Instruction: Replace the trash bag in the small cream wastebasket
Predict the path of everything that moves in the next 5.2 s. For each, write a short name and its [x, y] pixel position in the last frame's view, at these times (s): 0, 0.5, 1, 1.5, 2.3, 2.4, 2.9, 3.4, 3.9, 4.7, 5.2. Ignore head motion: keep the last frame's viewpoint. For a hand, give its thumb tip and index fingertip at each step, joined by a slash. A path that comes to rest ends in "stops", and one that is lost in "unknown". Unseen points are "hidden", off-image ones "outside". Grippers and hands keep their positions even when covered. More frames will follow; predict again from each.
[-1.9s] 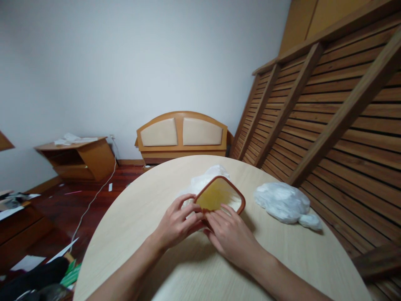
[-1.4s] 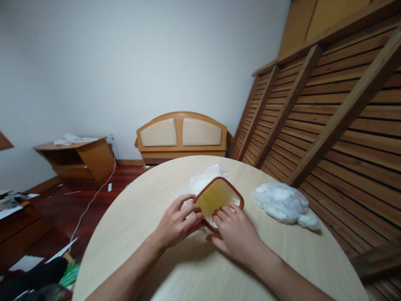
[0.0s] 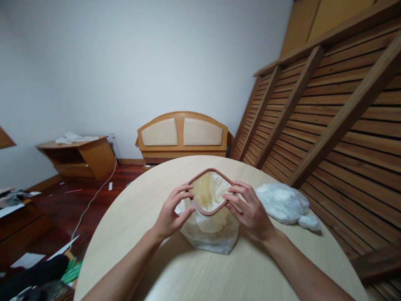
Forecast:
small cream wastebasket: [210, 214] [213, 211] [211, 209] [217, 201] [231, 170] [233, 169] [248, 168] [248, 168] [254, 167] stops
brown wastebasket rim ring: [210, 191] [213, 185] [210, 186] [220, 180] [235, 155] [237, 154] [252, 154] [254, 155] stops
white plastic trash bag: [210, 228] [213, 226] [211, 222] [211, 209] [226, 174] [228, 173] [242, 171] [242, 172] [249, 170] stops
left hand: [193, 207]/[195, 197] [199, 209]/[200, 189] [200, 210]/[194, 184] [200, 211]/[193, 190] [201, 212]/[197, 200] [201, 212]/[198, 201] [201, 213]/[199, 203] [202, 213]/[200, 203] [206, 221]/[207, 207] stops
right hand: [228, 202]/[221, 197] [229, 201]/[224, 193] [230, 202]/[224, 192] [224, 197]/[221, 192] [232, 161]/[230, 160] [235, 160]/[234, 159] [251, 160]/[251, 159] [251, 165]/[252, 156] [219, 224]/[221, 206] [219, 224]/[221, 205] [236, 181]/[236, 170]

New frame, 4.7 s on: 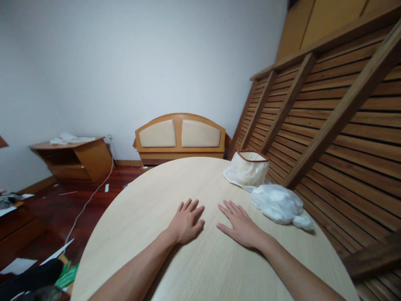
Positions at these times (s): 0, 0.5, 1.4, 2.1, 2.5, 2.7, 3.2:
small cream wastebasket: [250, 169] [250, 169] [222, 180] [205, 200] [208, 203] stops
brown wastebasket rim ring: [253, 156] [253, 156] [228, 170] [217, 203] [228, 209] stops
white plastic trash bag: [245, 173] [245, 173] [214, 185] [193, 191] [198, 195] [199, 196] [202, 194]
left hand: [203, 222]/[205, 208] [203, 221]/[204, 208] [203, 216]/[191, 190] [206, 218]/[195, 193] [207, 220]/[207, 201] [207, 220]/[207, 201] [206, 218]/[204, 197]
right hand: [216, 225]/[218, 206] [233, 182]/[233, 171] [226, 184]/[223, 181] [213, 219]/[220, 196] [214, 221]/[233, 186] [215, 220]/[233, 185] [218, 217]/[236, 184]

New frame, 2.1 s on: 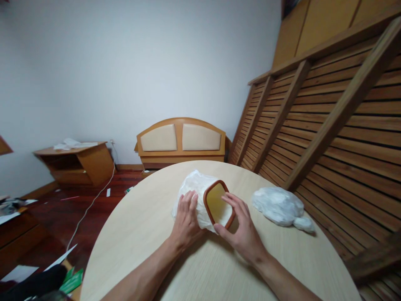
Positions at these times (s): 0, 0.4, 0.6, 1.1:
brown wastebasket rim ring: [220, 206] [230, 211] stops
white plastic trash bag: [196, 194] [201, 198] [202, 199] [204, 197]
left hand: [209, 221]/[198, 196] [209, 222]/[210, 204] [210, 222]/[210, 203] [209, 220]/[206, 200]
right hand: [216, 221]/[222, 199] [217, 223]/[234, 189] [217, 222]/[234, 188] [221, 219]/[237, 187]

